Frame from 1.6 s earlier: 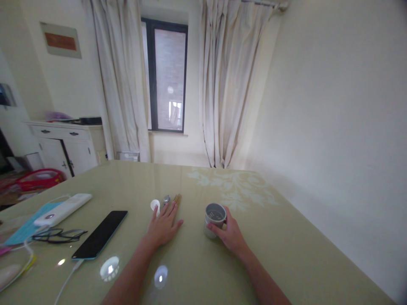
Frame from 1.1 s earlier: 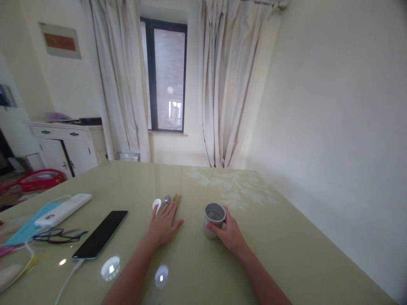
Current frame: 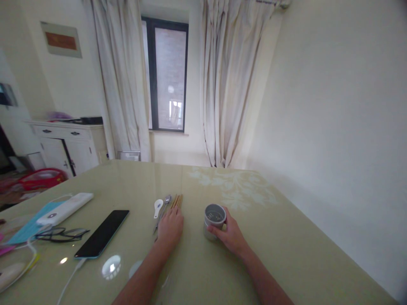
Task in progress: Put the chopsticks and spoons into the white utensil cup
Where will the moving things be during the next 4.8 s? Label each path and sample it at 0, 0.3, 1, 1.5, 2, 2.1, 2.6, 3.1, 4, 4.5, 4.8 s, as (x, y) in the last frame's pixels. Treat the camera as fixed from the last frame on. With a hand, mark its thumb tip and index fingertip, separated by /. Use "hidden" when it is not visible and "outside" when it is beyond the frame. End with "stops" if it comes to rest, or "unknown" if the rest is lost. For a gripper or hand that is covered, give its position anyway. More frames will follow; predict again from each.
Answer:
white utensil cup: (214, 222) (213, 223) (214, 224) (215, 226) (214, 223) (215, 223) (217, 231) (218, 239) stops
wooden chopstick: hidden hidden (184, 212) (216, 209) (242, 196) (231, 195) (222, 209) (220, 209) (220, 210) (219, 210) (212, 211)
wooden chopstick: hidden hidden hidden hidden hidden hidden hidden hidden hidden (182, 211) (194, 212)
left hand: (178, 217)/(180, 212) (179, 215)/(180, 214) (179, 217)/(180, 217) (206, 222)/(210, 219) (218, 230)/(205, 203) (220, 233)/(211, 207) (221, 251)/(218, 218) (208, 259)/(214, 223) (173, 213)/(176, 212) (176, 214)/(176, 217) (188, 213)/(189, 220)
right hand: (208, 226)/(213, 210) (207, 230)/(211, 211) (211, 230)/(212, 209) (230, 221)/(224, 203) (249, 190)/(241, 198) (233, 189)/(230, 197) (217, 204)/(215, 207) (216, 208)/(216, 207) (217, 207)/(215, 210) (221, 203)/(214, 209) (218, 207)/(212, 211)

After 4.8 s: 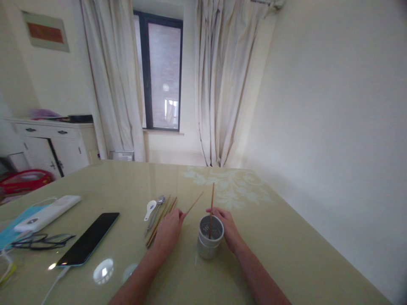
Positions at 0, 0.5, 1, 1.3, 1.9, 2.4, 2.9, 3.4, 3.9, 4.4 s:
white ceramic spoon: (150, 208) (150, 208) (150, 208) (150, 208) (159, 206) (166, 204) (175, 205) (173, 208) stops
wooden chopstick: (188, 212) (219, 204) (230, 204) (227, 204) (214, 210) stops
left hand: (182, 213)/(183, 220) (190, 213)/(193, 216) (206, 226)/(209, 218) (206, 227)/(210, 221) (166, 209)/(155, 200) (175, 217)/(172, 204) (180, 218)/(180, 206) (203, 219)/(208, 213) stops
right hand: (212, 206)/(207, 211) (226, 196)/(224, 201) (237, 194)/(234, 197) (232, 196)/(230, 198) (214, 206)/(211, 208) (213, 206)/(211, 208) (211, 208)/(209, 210) (210, 209)/(210, 214) stops

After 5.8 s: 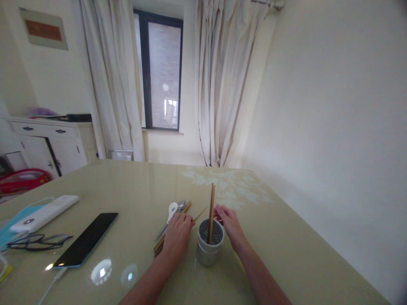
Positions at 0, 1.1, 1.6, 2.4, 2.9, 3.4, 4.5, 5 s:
wooden chopstick: (196, 219) (220, 210) (217, 216) (214, 216) (213, 215) (213, 215) hidden hidden
wooden chopstick: hidden hidden (186, 214) (192, 208) (194, 211) (207, 213) (217, 212) (215, 213)
wooden chopstick: hidden hidden hidden hidden hidden hidden (185, 214) (187, 203)
left hand: (191, 223)/(192, 225) (178, 219)/(181, 216) (179, 219)/(181, 219) (187, 214)/(191, 212) (191, 215)/(196, 209) (197, 223)/(206, 215) (178, 217)/(179, 219) (186, 206)/(186, 205)
right hand: (215, 204)/(212, 213) (224, 191)/(220, 193) (217, 201)/(215, 204) (216, 202)/(211, 203) (217, 200)/(213, 203) (214, 202)/(214, 206) (216, 206)/(216, 207) (215, 205)/(213, 211)

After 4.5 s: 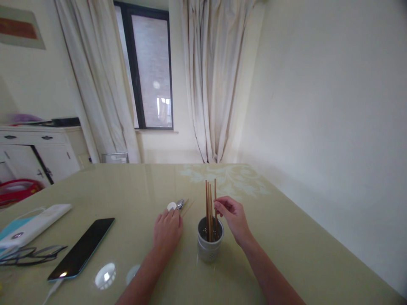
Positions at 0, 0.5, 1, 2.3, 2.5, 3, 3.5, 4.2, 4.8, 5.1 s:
wooden chopstick: (184, 213) (185, 202) (161, 198) (206, 210) hidden hidden hidden hidden hidden hidden
wooden chopstick: hidden hidden (181, 212) (181, 212) (181, 212) (182, 213) (201, 217) (233, 206) (217, 211) (217, 211)
left hand: (178, 216)/(179, 218) (184, 205)/(184, 204) (160, 198)/(158, 195) (200, 204)/(199, 204) (177, 208)/(177, 211) (175, 217)/(175, 218) (198, 216)/(197, 221) (201, 214)/(207, 215) stops
right hand: (214, 202)/(214, 204) (213, 202)/(212, 208) (215, 200)/(211, 207) (217, 199)/(211, 210) (217, 199)/(214, 213) (216, 202)/(215, 216) (208, 207)/(207, 209) (241, 191)/(236, 185) (216, 202)/(214, 200) (217, 201)/(213, 206)

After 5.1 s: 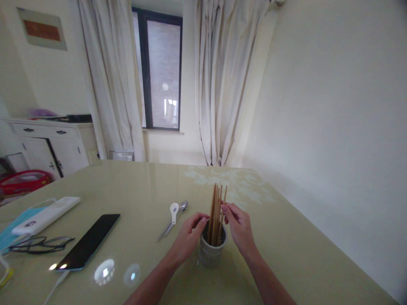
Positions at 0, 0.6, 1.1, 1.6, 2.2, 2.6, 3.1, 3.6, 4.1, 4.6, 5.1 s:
white ceramic spoon: (174, 212) (174, 212) (174, 212) (175, 210) (171, 205) (167, 209) stops
metal spoon: hidden hidden hidden hidden (179, 214) (181, 209) (187, 198) (243, 209) (214, 219) (212, 217) (212, 214)
metal spoon: hidden hidden hidden hidden hidden hidden hidden hidden (182, 209) (184, 195) (231, 216)
left hand: (207, 217)/(211, 220) (206, 216)/(212, 220) (207, 216)/(213, 221) (174, 213)/(173, 210) (171, 211)/(171, 213) (175, 213)/(174, 218) (185, 205)/(188, 207) (191, 207)/(195, 206) (175, 222)/(181, 221) (181, 205)/(184, 205) (207, 232)/(213, 218)
right hand: (222, 205)/(218, 210) (218, 207)/(215, 213) (217, 209)/(215, 217) (226, 203)/(217, 205) (225, 204)/(220, 215) (224, 204)/(220, 217) (242, 206)/(234, 197) (258, 201)/(256, 202) (211, 215)/(214, 218) (218, 210)/(217, 207) (239, 212)/(233, 211)

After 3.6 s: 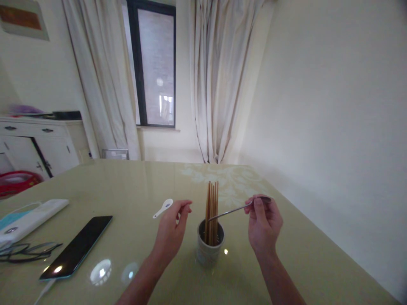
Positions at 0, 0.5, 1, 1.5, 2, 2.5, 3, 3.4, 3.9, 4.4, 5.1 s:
white ceramic spoon: (164, 208) (164, 208) (164, 208) (164, 208) (164, 208) (164, 208) (166, 207) (178, 193) (221, 225) (215, 230) (213, 234)
metal spoon: (240, 208) (210, 219) (208, 216) stops
metal spoon: hidden (178, 209) (180, 195) (228, 217) (219, 220) (218, 224) (219, 221) stops
left hand: (187, 207)/(191, 206) (171, 222)/(177, 221) (177, 204)/(180, 204) (204, 233)/(210, 218) (198, 219)/(198, 210) (196, 217)/(197, 209) (155, 214)/(157, 214) (167, 209)/(169, 211) (199, 224)/(203, 218) (198, 222)/(202, 212) (198, 235)/(202, 213)
right hand: (255, 199)/(253, 201) (208, 214)/(211, 217) (215, 210)/(214, 206) (236, 211)/(230, 210) (221, 207)/(217, 213) (217, 209)/(218, 216) (228, 203)/(223, 205) (232, 204)/(226, 203) (228, 227)/(225, 219) (218, 222)/(214, 223) (233, 201)/(235, 216)

